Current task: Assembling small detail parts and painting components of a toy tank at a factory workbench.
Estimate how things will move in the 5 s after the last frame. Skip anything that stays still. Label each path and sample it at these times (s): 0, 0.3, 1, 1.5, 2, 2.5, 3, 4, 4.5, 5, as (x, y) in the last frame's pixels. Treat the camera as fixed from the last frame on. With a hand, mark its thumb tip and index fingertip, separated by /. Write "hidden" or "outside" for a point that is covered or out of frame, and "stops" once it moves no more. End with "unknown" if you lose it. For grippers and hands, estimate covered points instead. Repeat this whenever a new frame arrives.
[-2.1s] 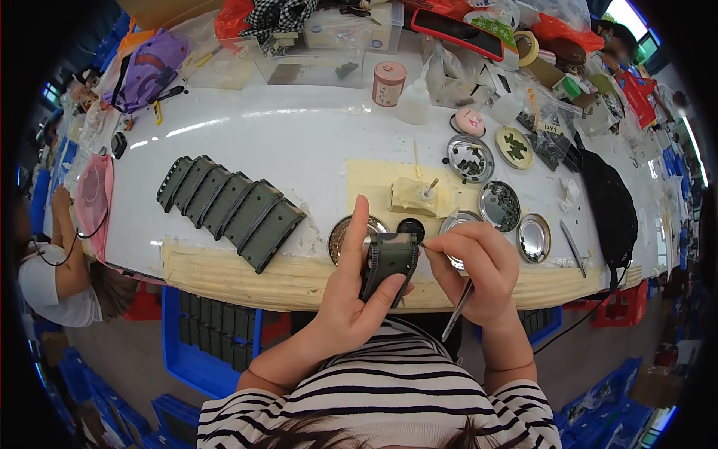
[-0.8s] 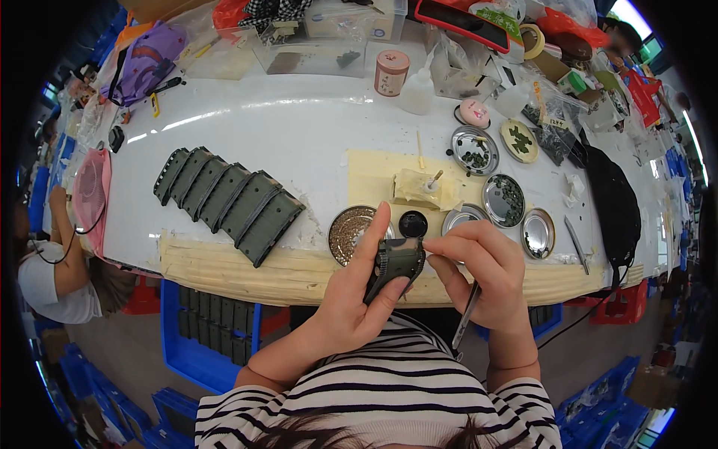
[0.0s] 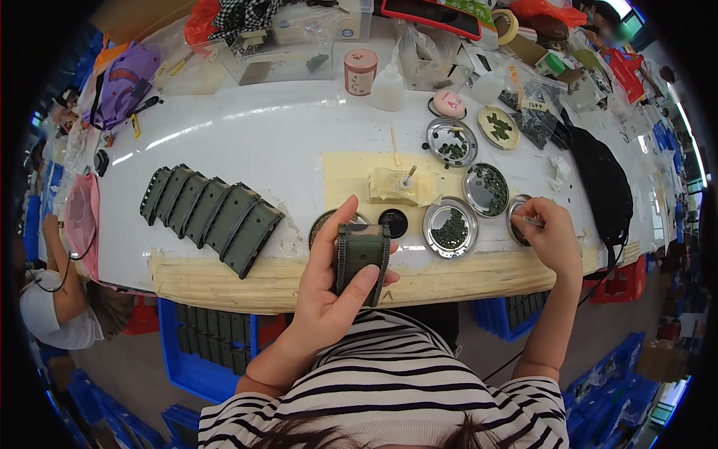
green toy tank hull: (362, 262) (356, 262) (384, 270) (378, 274) (381, 273) (382, 272) (384, 268) (374, 263) (364, 264) (353, 267)
metal tweezers: (532, 221) (526, 223) (521, 280) (455, 298) (431, 320) (426, 325) (449, 318) (516, 304) (495, 264) (460, 214)
left hand: (372, 267)/(346, 200) (366, 266)/(339, 200) (389, 282)/(372, 216) (387, 281)/(376, 218) (382, 281)/(375, 219) (384, 281)/(377, 215) (387, 279)/(378, 212) (383, 277)/(382, 226) (370, 277)/(379, 224) (331, 236)/(369, 234)
right hand: (523, 222)/(526, 219) (522, 224)/(524, 216) (473, 238)/(468, 222) (395, 259)/(399, 243) (405, 266)/(400, 242) (407, 268)/(399, 243) (392, 274)/(394, 248) (474, 263)/(458, 236) (566, 287)/(457, 229) (427, 179)/(432, 162)

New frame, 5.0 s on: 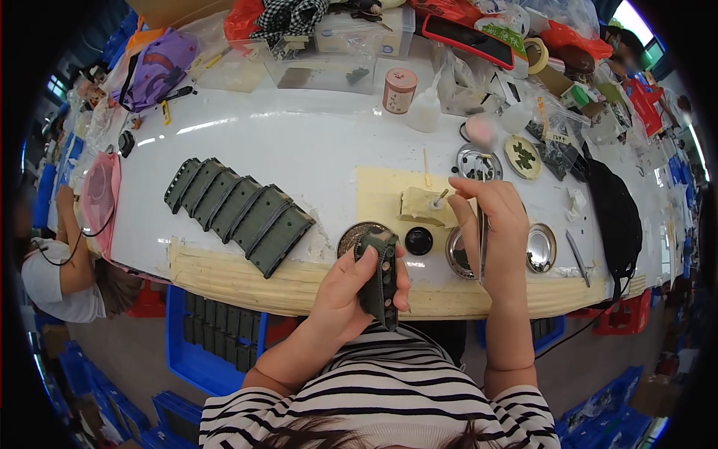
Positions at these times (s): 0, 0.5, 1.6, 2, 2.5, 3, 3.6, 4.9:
green toy tank hull: (379, 278) (389, 286) (394, 290) (393, 276) (383, 276) (382, 277) (394, 262) (389, 287)
metal tweezers: (482, 238) (518, 262) (498, 251) (466, 239) (483, 261) (479, 259) (486, 244) (484, 263)
thin glue applicator needle: (442, 195) (471, 225) (449, 231) (442, 198) (433, 257) (429, 255) (451, 202) (433, 199)
left hand: (362, 248)/(397, 249) (373, 245)/(413, 253) (374, 247)/(420, 252) (375, 255)/(401, 231) (402, 283)/(392, 256) (402, 284)/(391, 259) (378, 274)/(394, 234) (358, 265)/(415, 262)
right hand: (455, 202)/(462, 187) (468, 226)/(480, 217) (468, 218)/(466, 214) (447, 199)/(456, 195) (441, 241)/(451, 238) (432, 241)/(444, 238) (460, 198)/(470, 199) (443, 251)/(459, 215)

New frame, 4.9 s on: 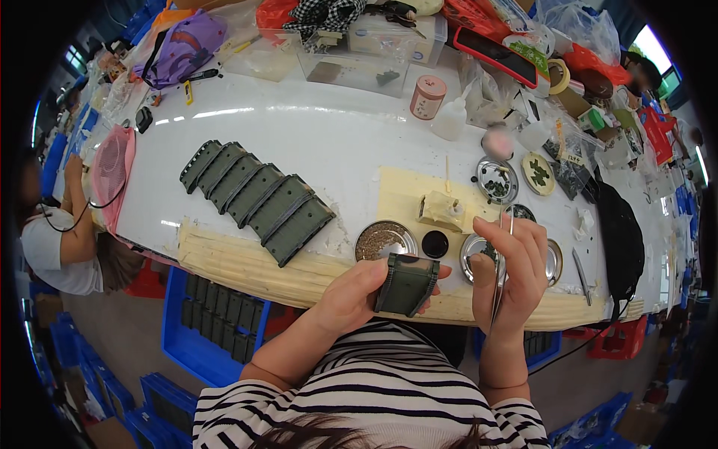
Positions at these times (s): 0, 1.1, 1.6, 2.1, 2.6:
green toy tank hull: (406, 285) (321, 262) (322, 263) (321, 261) (257, 294)
green toy tank hull: (300, 230) (300, 230) (300, 230) (305, 227) (236, 264)
metal tweezers: (500, 269) (496, 307) (464, 309) (467, 313) (465, 318)
left hand: (380, 261)/(432, 264) (330, 278)/(311, 250) (325, 280)/(307, 235) (320, 283)/(318, 201) (260, 305)/(210, 220)
right hand: (462, 255)/(481, 221) (458, 290)/(473, 269) (426, 301)/(441, 294) (430, 302)/(443, 296) (431, 309)/(442, 304)

